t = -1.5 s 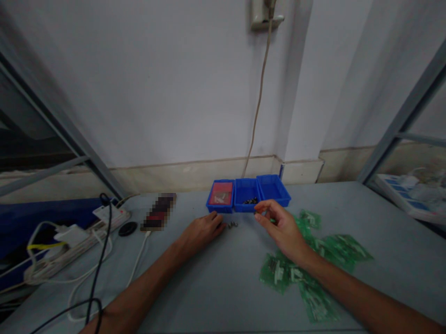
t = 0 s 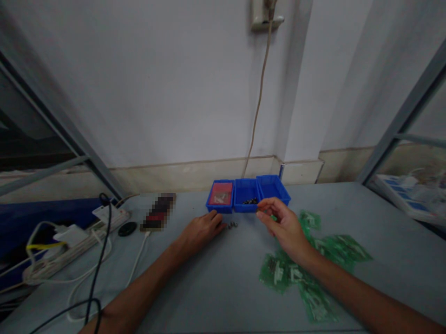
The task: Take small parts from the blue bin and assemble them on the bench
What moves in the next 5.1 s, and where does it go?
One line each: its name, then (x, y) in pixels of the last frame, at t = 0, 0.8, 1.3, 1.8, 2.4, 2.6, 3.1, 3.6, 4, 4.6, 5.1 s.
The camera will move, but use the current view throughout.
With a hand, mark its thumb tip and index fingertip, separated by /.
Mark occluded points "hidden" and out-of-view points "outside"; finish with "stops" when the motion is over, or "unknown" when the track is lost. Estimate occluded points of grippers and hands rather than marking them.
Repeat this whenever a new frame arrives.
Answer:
small dark metal part: (258, 211) (254, 216) (258, 211) (258, 211) (256, 212) (258, 211) (262, 209) (253, 218) (257, 213) (255, 213) (254, 217)
right hand: (258, 212)/(259, 208) (255, 213)/(254, 215) (260, 209)/(257, 209) (260, 208)/(258, 205) (256, 214)/(258, 212) (261, 210)/(260, 214) (264, 206)/(263, 215) (251, 221)/(257, 219) (260, 212)/(258, 213) (256, 216)/(255, 210) (257, 217)/(256, 216)

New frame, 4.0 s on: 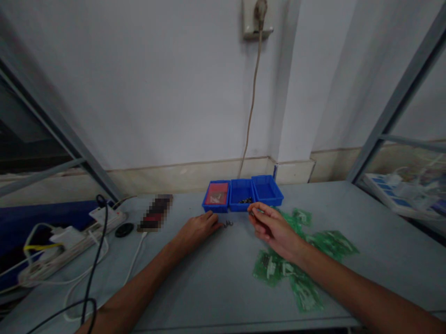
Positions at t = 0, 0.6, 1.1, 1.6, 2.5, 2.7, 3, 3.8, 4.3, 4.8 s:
small dark metal part: (250, 211) (248, 211) (247, 215) (256, 202) hidden hidden hidden hidden hidden hidden
left hand: (221, 225)/(216, 225) (220, 224)/(215, 224) (222, 226)/(217, 226) (223, 227)/(219, 225) (227, 229)/(230, 222) (227, 229)/(229, 225) (226, 227)/(226, 225) (224, 228)/(221, 225) (221, 227)/(218, 227) (219, 225)/(215, 225)
right hand: (253, 210)/(251, 211) (249, 213)/(248, 209) (250, 214)/(250, 214) (256, 203)/(256, 204) (239, 237)/(230, 232) (241, 233)/(233, 232) (243, 231)/(235, 231) (252, 205)/(257, 216) (255, 202)/(261, 216) (255, 203)/(262, 218)

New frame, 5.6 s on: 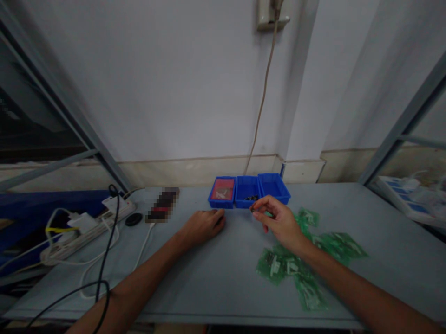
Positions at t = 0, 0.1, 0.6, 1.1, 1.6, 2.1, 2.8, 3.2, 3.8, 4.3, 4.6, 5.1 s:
small dark metal part: (252, 210) (251, 209) (260, 202) (255, 205) (255, 207) (258, 201) hidden hidden hidden hidden hidden hidden
left hand: (224, 220)/(221, 220) (224, 220)/(222, 220) (227, 223)/(224, 222) (227, 222)/(222, 220) (228, 224)/(225, 223) (233, 230)/(231, 227) (232, 233)/(235, 230) (230, 228)/(230, 226) (227, 224)/(229, 223) (225, 221)/(223, 221) (225, 221)/(222, 221) (227, 223)/(226, 223)
right hand: (253, 213)/(255, 209) (254, 212)/(256, 208) (263, 205)/(260, 203) (258, 209)/(254, 202) (257, 208)/(257, 205) (260, 204)/(257, 199) (246, 233)/(240, 232) (242, 248)/(231, 234) (247, 230)/(241, 230) (257, 201)/(262, 215) (262, 199)/(264, 208) (255, 208)/(257, 207)

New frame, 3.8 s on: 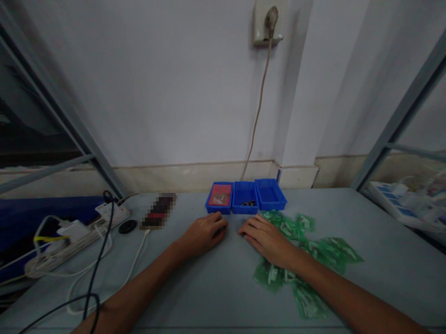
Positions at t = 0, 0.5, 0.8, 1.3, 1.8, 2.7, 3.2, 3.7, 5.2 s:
small dark metal part: hidden (256, 209) (259, 207) (251, 211) (248, 218) (256, 210) (254, 207) hidden hidden
right hand: (245, 236)/(239, 236) (255, 207)/(259, 221) (260, 205)/(261, 214) (253, 214)/(255, 213) (251, 216)/(251, 215) (257, 208)/(257, 213) (256, 210)/(254, 208) (242, 240)/(237, 236) (263, 200)/(268, 215)

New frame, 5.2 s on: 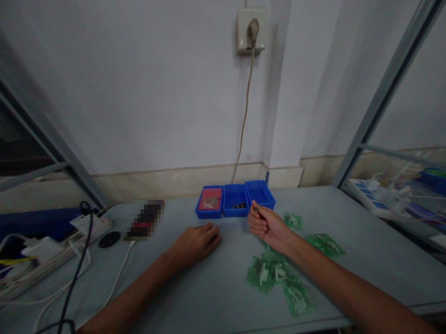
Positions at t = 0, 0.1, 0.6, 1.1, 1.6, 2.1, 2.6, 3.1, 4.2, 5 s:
small dark metal part: (255, 208) (255, 208) (246, 210) (245, 217) (246, 211) (245, 207) hidden hidden hidden hidden
small dark metal part: hidden hidden hidden hidden hidden hidden hidden hidden (241, 221) (248, 212)
right hand: (252, 202)/(257, 217) (252, 202)/(258, 217) (246, 212)/(248, 211) (245, 213)/(245, 213) (248, 210)/(247, 211) (247, 208)/(246, 204) (232, 253)/(225, 249) (231, 254)/(220, 246) (241, 222)/(242, 225) (250, 209)/(250, 212)

